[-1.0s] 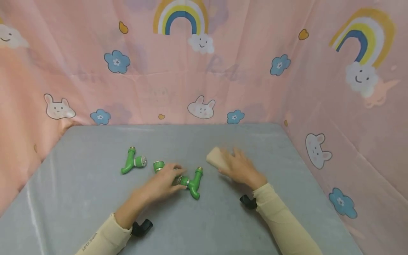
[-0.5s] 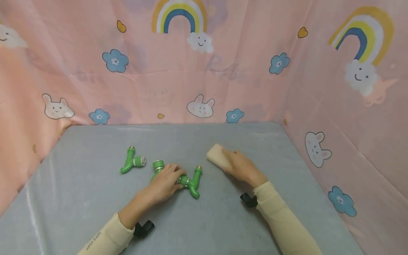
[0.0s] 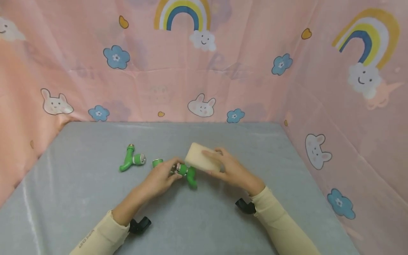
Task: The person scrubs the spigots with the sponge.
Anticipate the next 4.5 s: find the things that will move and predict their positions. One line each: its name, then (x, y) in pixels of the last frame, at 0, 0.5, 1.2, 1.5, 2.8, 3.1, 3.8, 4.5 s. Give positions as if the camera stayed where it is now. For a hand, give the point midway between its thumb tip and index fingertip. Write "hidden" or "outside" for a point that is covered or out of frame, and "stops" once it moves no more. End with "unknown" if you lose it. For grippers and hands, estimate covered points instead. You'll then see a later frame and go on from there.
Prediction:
green spigot: (189, 174) (188, 171) (186, 169) (185, 169) (188, 167) (189, 165) (185, 160) (178, 148)
beige sponge: (203, 158) (208, 154) (204, 152) (205, 153) (211, 147) (210, 147) (207, 145) (202, 149)
left hand: (190, 169) (190, 167) (191, 163) (192, 166) (189, 162) (188, 161) (186, 157) (182, 154)
right hand: (212, 161) (217, 156) (212, 156) (212, 156) (219, 150) (217, 150) (214, 150) (209, 154)

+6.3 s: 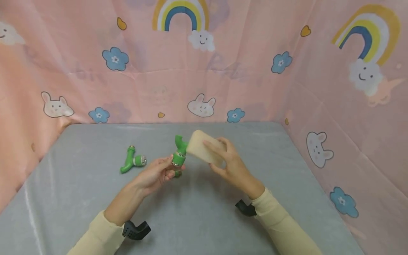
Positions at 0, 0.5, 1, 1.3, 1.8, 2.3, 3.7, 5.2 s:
green spigot: (180, 152) (180, 147) (180, 148) (182, 149) (184, 154) (182, 160) (180, 150) (188, 164)
beige sponge: (205, 148) (216, 142) (205, 148) (206, 145) (204, 148) (198, 152) (203, 153) (208, 147)
left hand: (185, 159) (180, 155) (183, 156) (182, 156) (185, 158) (184, 160) (185, 157) (192, 164)
right hand: (214, 153) (222, 146) (213, 153) (214, 151) (212, 153) (207, 157) (210, 156) (215, 151)

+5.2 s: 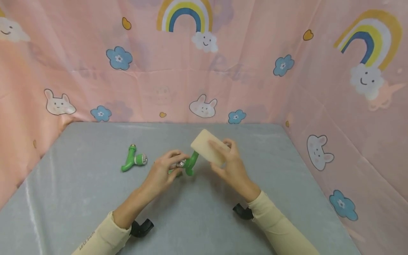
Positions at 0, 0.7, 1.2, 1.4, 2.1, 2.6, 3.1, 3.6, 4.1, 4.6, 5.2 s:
green spigot: (189, 164) (190, 168) (190, 166) (191, 165) (192, 167) (188, 164) (181, 161) (180, 157) (177, 153) stops
beige sponge: (210, 147) (208, 148) (209, 150) (213, 148) (213, 147) (211, 146) (204, 153) (215, 143) (209, 147) (199, 154) (198, 155)
left hand: (193, 163) (195, 166) (194, 168) (194, 168) (194, 168) (191, 160) (189, 152) (183, 146) (184, 148) (184, 150) (189, 156)
right hand: (216, 151) (216, 151) (217, 152) (220, 150) (221, 147) (219, 148) (209, 157) (221, 147) (215, 150) (209, 157) (208, 158)

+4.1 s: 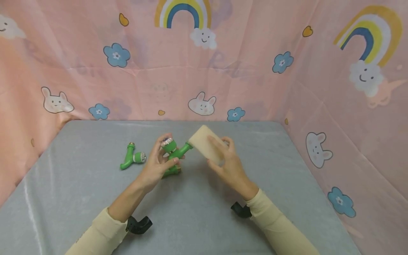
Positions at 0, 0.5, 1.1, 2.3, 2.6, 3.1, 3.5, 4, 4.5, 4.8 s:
green spigot: (176, 152) (173, 150) (176, 151) (184, 159) (182, 161) (185, 159) (186, 165) (185, 160) (183, 162) (180, 155)
beige sponge: (208, 145) (198, 152) (197, 153) (205, 149) (201, 152) (210, 143) (200, 151) (210, 141) (201, 148) (208, 143)
left hand: (182, 146) (183, 148) (188, 154) (188, 156) (189, 157) (189, 157) (191, 158) (190, 158) (189, 157) (186, 155)
right hand: (214, 148) (207, 155) (207, 156) (214, 154) (210, 156) (217, 148) (209, 155) (217, 147) (209, 154) (215, 148)

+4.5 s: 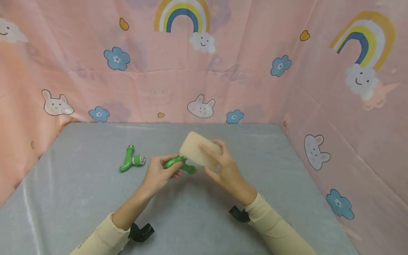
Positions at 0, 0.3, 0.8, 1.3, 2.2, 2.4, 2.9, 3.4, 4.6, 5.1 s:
green spigot: (182, 164) (179, 156) (174, 161) (177, 157) (178, 155) (174, 155) (177, 154) (174, 152) stops
beige sponge: (200, 150) (207, 144) (197, 152) (202, 147) (204, 146) (199, 152) (206, 148) (196, 155) (201, 155) (196, 156)
left hand: (188, 159) (186, 157) (187, 157) (184, 156) (184, 153) (183, 153) (182, 154) (183, 152) (179, 153) (176, 150)
right hand: (208, 156) (214, 150) (205, 158) (210, 153) (212, 151) (207, 157) (214, 153) (205, 159) stops

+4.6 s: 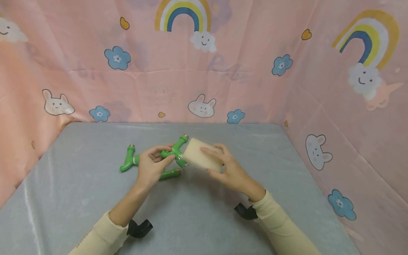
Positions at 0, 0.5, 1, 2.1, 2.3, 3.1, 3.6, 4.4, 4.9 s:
green spigot: (177, 151) (174, 150) (173, 150) (179, 156) (180, 156) (177, 157) (177, 159) (174, 160) (177, 159)
beige sponge: (202, 155) (197, 156) (205, 151) (204, 158) (206, 159) (201, 159) (210, 152) (209, 148) (200, 153)
left hand: (179, 153) (177, 150) (172, 146) (183, 153) (181, 155) (177, 152) (177, 154) (175, 156) (181, 154)
right hand: (210, 159) (207, 159) (214, 155) (213, 161) (215, 161) (209, 161) (217, 157) (218, 154) (209, 158)

